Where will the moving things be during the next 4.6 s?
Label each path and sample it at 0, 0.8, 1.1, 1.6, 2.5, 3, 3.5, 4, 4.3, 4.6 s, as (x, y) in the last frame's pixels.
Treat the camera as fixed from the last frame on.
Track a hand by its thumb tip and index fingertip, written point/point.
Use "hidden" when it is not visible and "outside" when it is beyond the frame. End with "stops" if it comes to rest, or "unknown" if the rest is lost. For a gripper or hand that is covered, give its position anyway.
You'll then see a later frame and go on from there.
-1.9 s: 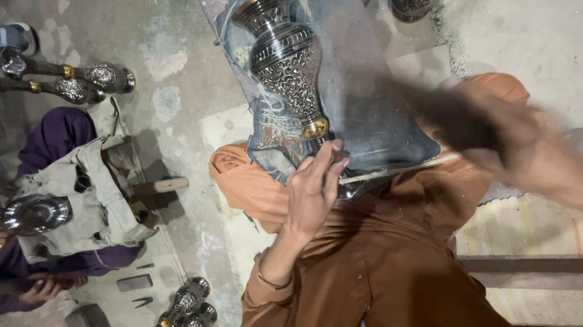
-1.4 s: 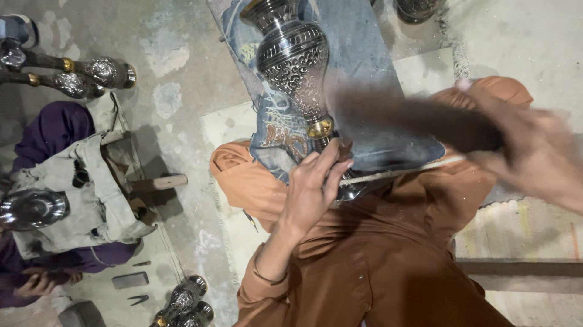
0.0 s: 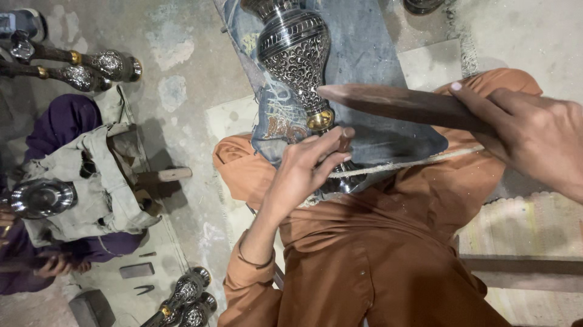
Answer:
long dark wooden mallet stick: (414, 105) (534, 40) (531, 39) (504, 51) (450, 67) (408, 93) (424, 95) (405, 99) (406, 96) (528, 27)
small engraving chisel: (345, 141) (340, 136) (343, 136) (349, 137) (348, 134) (346, 132) (345, 132) (342, 132) (343, 131) (338, 128)
left hand: (348, 155)/(345, 123) (343, 152)/(339, 124) (345, 153)/(345, 126) (349, 153)/(350, 127) (346, 148)/(348, 127) (344, 146)/(348, 129) (344, 146)/(346, 123) (344, 145)/(346, 126) (342, 144)/(343, 126) (338, 142)/(341, 117)
right hand: (472, 134)/(460, 91) (476, 95)/(494, 75) (470, 102)/(488, 71) (470, 112)/(491, 60) (468, 118)/(471, 63) (466, 127)/(454, 67) (492, 104)/(459, 65) (483, 124)/(458, 79) (489, 113)/(458, 69) (473, 87)/(473, 60)

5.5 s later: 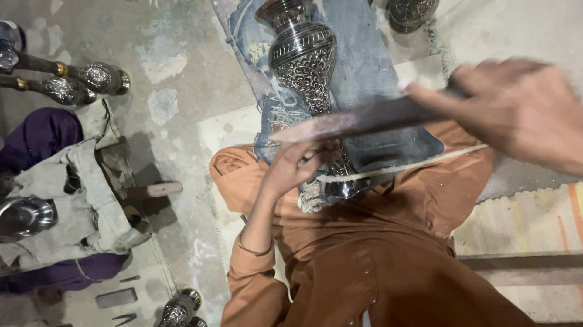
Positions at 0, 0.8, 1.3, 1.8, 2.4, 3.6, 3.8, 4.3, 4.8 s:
long dark wooden mallet stick: (378, 115) (393, 113) (399, 131) (418, 97) (400, 128) (424, 107) (420, 105) (416, 99) (409, 104)
small engraving chisel: (328, 147) (334, 148) (339, 155) (346, 140) (340, 151) (369, 180) (357, 171) (341, 136) (341, 145)
left hand: (327, 153)/(334, 132) (332, 160)/(339, 147) (342, 160)/(348, 146) (346, 152)/(352, 132) (344, 154)/(353, 138) (370, 188)/(362, 173) (343, 180)/(346, 164) (351, 153)/(345, 125) (348, 159)/(344, 134)
right hand: (470, 109)/(415, 94) (471, 135)/(451, 94) (483, 135)/(443, 100) (502, 108)/(485, 57) (481, 134)/(454, 89) (439, 159)/(448, 115) (435, 162)/(441, 117) (451, 160)/(454, 125) (462, 136)/(461, 109)

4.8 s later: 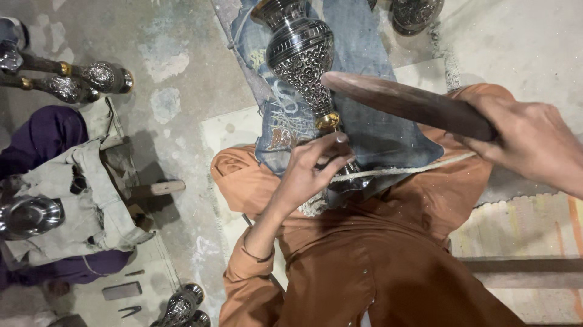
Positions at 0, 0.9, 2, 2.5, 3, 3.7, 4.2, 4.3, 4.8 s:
long dark wooden mallet stick: (412, 104) (382, 109) (404, 116) (406, 110) (409, 107) (400, 108) (342, 83) (364, 126) (336, 50)
small engraving chisel: (343, 145) (333, 144) (340, 199) (339, 184) (338, 167) (321, 152) stops
left hand: (349, 159)/(346, 134) (339, 159)/(336, 140) (337, 200)/(333, 193) (352, 190)/(362, 171) (329, 177)/(335, 160) (335, 155)/(325, 150) (335, 157)/(329, 152) (335, 158)/(328, 149) (336, 157)/(329, 154)
right hand: (464, 137)/(464, 110) (447, 131)/(419, 81) (462, 143)/(446, 96) (461, 146)/(450, 97) (453, 144)/(449, 99) (475, 128)/(451, 79) (436, 109)/(419, 41) (442, 113)/(384, 86) (434, 101)/(412, 38)

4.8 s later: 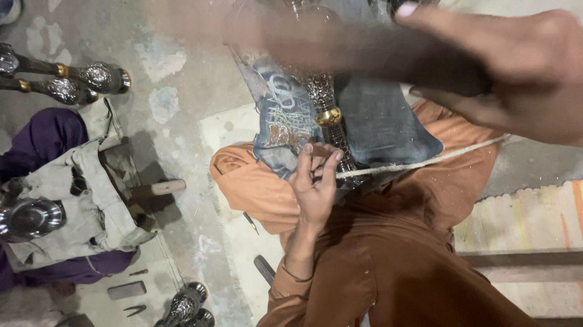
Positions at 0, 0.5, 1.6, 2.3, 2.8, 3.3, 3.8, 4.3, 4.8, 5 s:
long dark wooden mallet stick: (332, 44) (345, 85) (359, 97) (345, 116) (357, 126) (356, 103) (367, 120) (399, 74) (392, 113) (391, 95)
small engraving chisel: (320, 151) (322, 154) (324, 153) (325, 153) (326, 156) (329, 152) (332, 148) (337, 148) (314, 140) (320, 144)
left hand: (336, 153)/(329, 150) (336, 157)/(330, 152) (338, 157)/(331, 150) (337, 156)/(331, 151) (338, 157)/(333, 151) (341, 157)/(335, 150) (340, 159)/(340, 147) (340, 157)/(344, 147) (327, 150)/(325, 147) (335, 156)/(328, 140)
right hand: (434, 94)/(410, 29) (416, 107)/(371, 47) (434, 110)/(393, 41) (413, 106)/(376, 73) (428, 114)/(372, 102) (443, 125)/(398, 79) (449, 136)/(421, 91) (443, 133)/(440, 72) (463, 132)/(445, 84) (477, 123)/(452, 73)

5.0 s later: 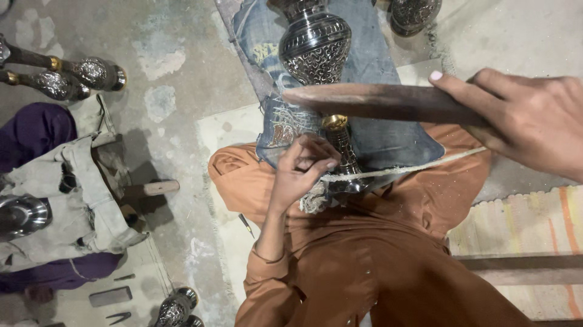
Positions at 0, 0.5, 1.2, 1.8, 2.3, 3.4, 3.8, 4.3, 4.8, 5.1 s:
long dark wooden mallet stick: (387, 102) (362, 66) (357, 123) (356, 118) (358, 65) (355, 117) (373, 116) (400, 120) (405, 116) (428, 93)
small engraving chisel: (317, 148) (322, 149) (324, 152) (323, 151) (326, 151) (323, 151) (277, 142) (260, 7) (249, 11) (303, 103)
left hand: (331, 160)/(325, 144) (332, 159)/(329, 144) (335, 160)/(334, 147) (334, 160)/(334, 151) (335, 162)/(335, 154) (332, 159)/(335, 152) (296, 131)/(284, 119) (283, 6)/outside (262, 4)/outside (303, 124)/(311, 104)
right hand: (469, 131)/(446, 82) (427, 107)/(398, 54) (442, 97)/(385, 78) (453, 98)/(387, 81) (416, 101)/(391, 32) (442, 111)/(407, 81) (450, 137)/(423, 89) (459, 153)/(445, 103) (453, 156)/(445, 113) (451, 174)/(450, 149)

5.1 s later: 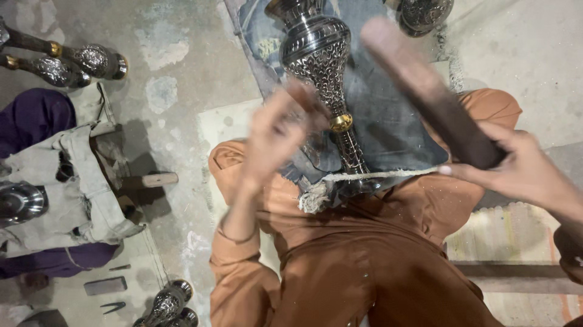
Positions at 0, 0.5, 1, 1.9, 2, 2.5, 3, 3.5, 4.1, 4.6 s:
long dark wooden mallet stick: (433, 95) (467, 78) (394, 123) (489, 54) (466, 59) (366, 72) (352, 100) (353, 111) (347, 69) (371, 63)
small engraving chisel: (307, 100) (348, 149) (341, 153) (331, 141) (332, 141) (321, 144) stops
left hand: (306, 121)/(314, 102) (343, 158)/(350, 138) (343, 162)/(347, 151) (337, 153)/(331, 133) (337, 150)/(333, 132) (330, 152)/(325, 137) (329, 154)/(323, 140) stops
right hand: (452, 178)/(452, 153) (484, 152)/(502, 101) (482, 145)/(482, 113) (482, 137)/(498, 88) (471, 155)/(489, 105) (451, 87)/(423, 31) (426, 71)/(367, 57) (422, 87)/(364, 76) (435, 104)/(395, 31) (431, 104)/(395, 49)

